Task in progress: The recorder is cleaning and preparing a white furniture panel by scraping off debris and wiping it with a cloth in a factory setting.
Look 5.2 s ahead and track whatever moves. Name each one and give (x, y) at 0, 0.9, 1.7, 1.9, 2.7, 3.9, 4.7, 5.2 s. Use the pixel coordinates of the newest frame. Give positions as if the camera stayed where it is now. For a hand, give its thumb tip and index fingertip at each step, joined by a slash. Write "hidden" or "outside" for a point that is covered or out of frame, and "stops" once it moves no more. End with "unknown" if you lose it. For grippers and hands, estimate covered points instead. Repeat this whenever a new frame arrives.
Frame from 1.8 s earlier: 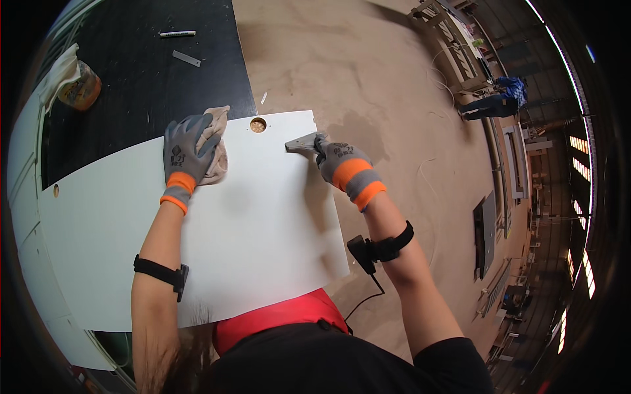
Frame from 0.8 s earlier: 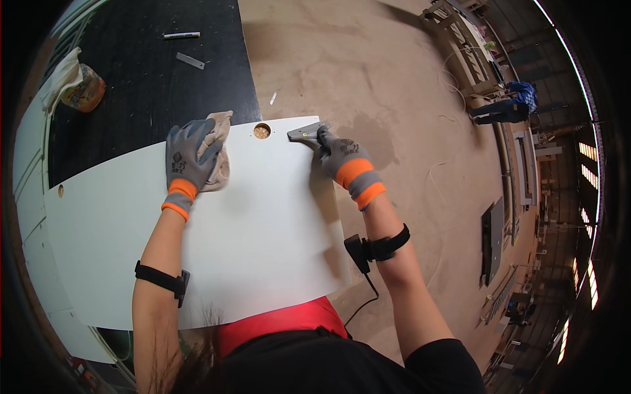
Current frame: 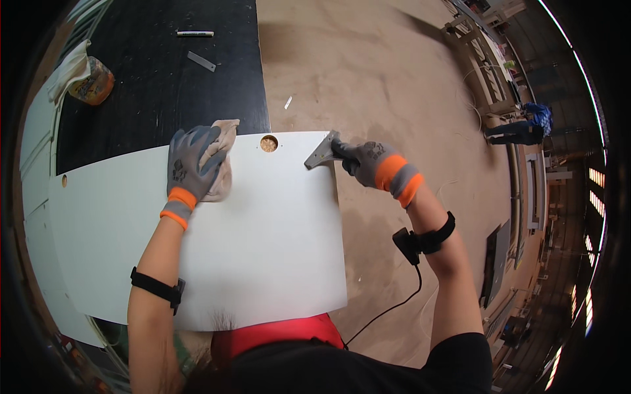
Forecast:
yellow-handled scraper: (333, 151) (322, 149) (216, 150) (169, 154) (57, 146) (71, 175) (57, 176) (59, 175)
beige rag: (220, 161) (213, 162) (323, 235) (270, 200) (54, 181) (90, 312) (90, 308) (87, 306)
left hand: (221, 152)/(216, 133) (215, 156)/(208, 137) (323, 271)/(323, 240) (277, 235)/(267, 202) (61, 191)/(54, 179) (84, 308)/(83, 298) (87, 311)/(89, 303) (82, 306)/(87, 301)
right hand: (350, 161)/(336, 147) (347, 154)/(323, 148) (239, 148)/(227, 151) (183, 151)/(177, 152) (68, 155)/(60, 147) (78, 175)/(67, 174) (59, 176)/(60, 175) (62, 175)/(62, 175)

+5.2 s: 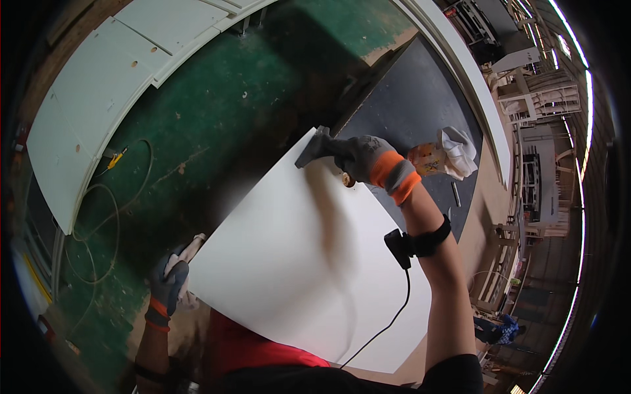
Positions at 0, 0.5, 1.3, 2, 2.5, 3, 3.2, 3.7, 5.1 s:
yellow-handled scraper: (330, 148) (339, 141) (231, 251) (424, 296) (415, 389) outside outside (403, 386) hidden
beige rag: (185, 264) (189, 257) (149, 279) (222, 218) (322, 291) (383, 335) outside (363, 306) (430, 194)
white cloth: (456, 152) (456, 152) (456, 152) (456, 152) (456, 152) (456, 152) (456, 152) (456, 152) (438, 148)
plastic bottle with orange label: (427, 159) (427, 159) (427, 159) (427, 159) (427, 159) (427, 159) (427, 159) (427, 159) (396, 151)
left hand: (178, 260)/(183, 253) (179, 254)/(186, 246) (127, 283)/(124, 276) (260, 255)/(251, 221) (314, 336)/(327, 324) (381, 352)/(398, 349) outside (403, 341)/(411, 325) (397, 159)/(406, 129)
right hand: (344, 163)/(330, 150) (355, 149)/(336, 141) (219, 264)/(207, 264) (413, 313)/(424, 292) (406, 392)/(419, 386) outside outside (407, 383)/(414, 377) (434, 156)/(444, 126)

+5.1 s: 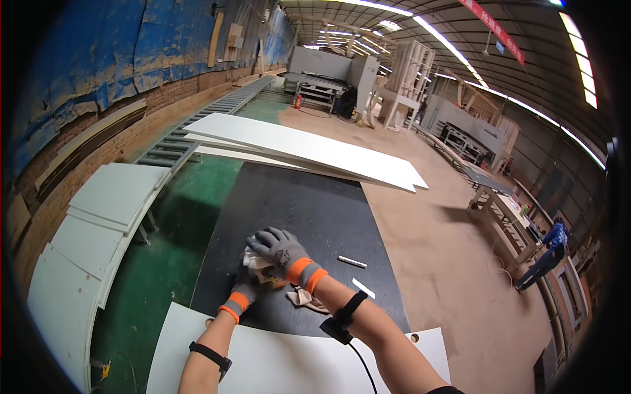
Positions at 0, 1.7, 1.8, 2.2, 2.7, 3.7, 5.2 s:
white cloth: (258, 259) (363, 321) (363, 320) (400, 329) (393, 325) (435, 321) outside
plastic bottle with orange label: (266, 277) (310, 306) (311, 308) (276, 297) (278, 291) stops
left hand: (273, 282)/(260, 255) (288, 312)/(299, 292) (288, 314)/(299, 293) (270, 308)/(258, 279) (253, 298)/(240, 274) (367, 379)/(373, 353) (353, 384)/(365, 366)
right hand: (270, 264)/(250, 239) (380, 316)/(355, 305) (381, 315)/(356, 304) (415, 327)/(393, 319) (382, 338)/(397, 324) (424, 334)/(434, 321) outside

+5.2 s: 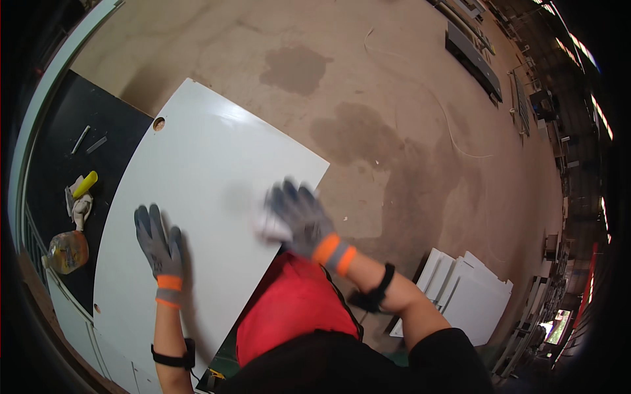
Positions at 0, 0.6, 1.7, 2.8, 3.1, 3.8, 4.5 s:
white furniture panel: (202, 222) (187, 243) (180, 258) (207, 232) stops
white cloth: (271, 223) (308, 159) (219, 212) (226, 382) (199, 370) (198, 384) (114, 341)
left hand: (166, 231)/(148, 208) (162, 369)/(154, 370) (178, 391)/(175, 376) (223, 389)/(219, 375) (243, 372)/(236, 365) (247, 368)/(243, 360) (198, 379)/(196, 364)
right hand: (283, 221)/(287, 182) (279, 196)/(274, 173) (229, 236)/(220, 207) (236, 382)/(225, 385) (188, 370)/(197, 367) (206, 382)/(198, 388) (123, 343)/(106, 337)

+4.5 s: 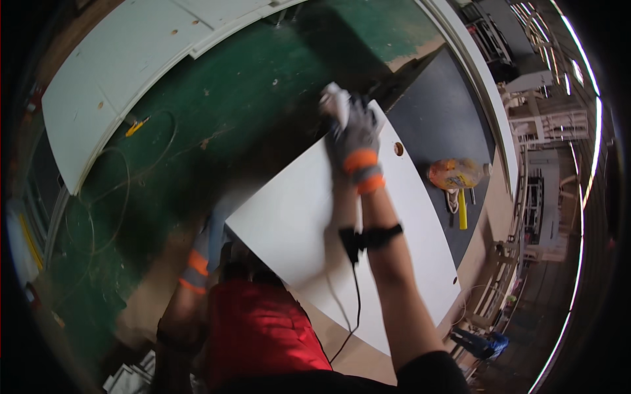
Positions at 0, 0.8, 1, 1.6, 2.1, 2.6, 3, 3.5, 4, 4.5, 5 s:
white cloth: (337, 103) (332, 139) (400, 191) (410, 276) (462, 269) (365, 377) (398, 337) (472, 308) (481, 155) (477, 172) (477, 172)
left hand: (220, 204)/(235, 202) (196, 172)/(198, 157) (209, 135)/(213, 121) (418, 206)/(429, 194) (428, 222)/(435, 211) (433, 214)/(437, 206) (434, 216)/(438, 209) (431, 226)/(438, 216) stops
right hand: (328, 120)/(348, 95) (305, 147)/(333, 124) (378, 197)/(402, 182) (395, 274)/(414, 261) (456, 268)/(464, 269) (370, 369)/(358, 371) (379, 345)/(401, 335) (476, 312)/(469, 301) (463, 177)/(477, 149) (482, 223)/(499, 210) (463, 229)/(458, 230)

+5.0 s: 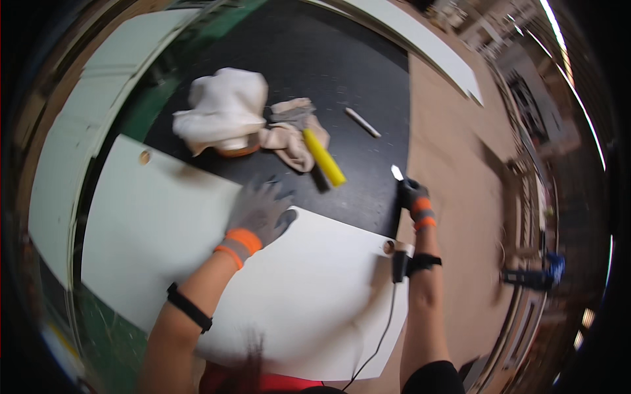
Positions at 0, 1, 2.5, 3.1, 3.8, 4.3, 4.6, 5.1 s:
thin metal blade: (398, 174) (406, 161) (419, 349) (441, 333) (432, 326) (435, 312) (422, 265) (419, 262)
white repair crayon stick: (363, 122) (401, 154) (434, 352) (457, 334) (452, 330) (443, 314) (406, 274) (406, 279)
left hand: (290, 214)/(293, 197) (302, 215)/(298, 194) (431, 353)/(435, 335) (453, 339)/(458, 323) (447, 332)/(451, 320) (441, 317)/(440, 299) (412, 275)/(397, 260) (408, 283)/(407, 263)
right hand: (402, 180)/(398, 185) (400, 169)/(396, 170) (429, 363)/(438, 347) (453, 342)/(456, 330) (443, 336)/(445, 325) (445, 318)/(446, 302) (433, 268)/(420, 269) (430, 262)/(418, 266)

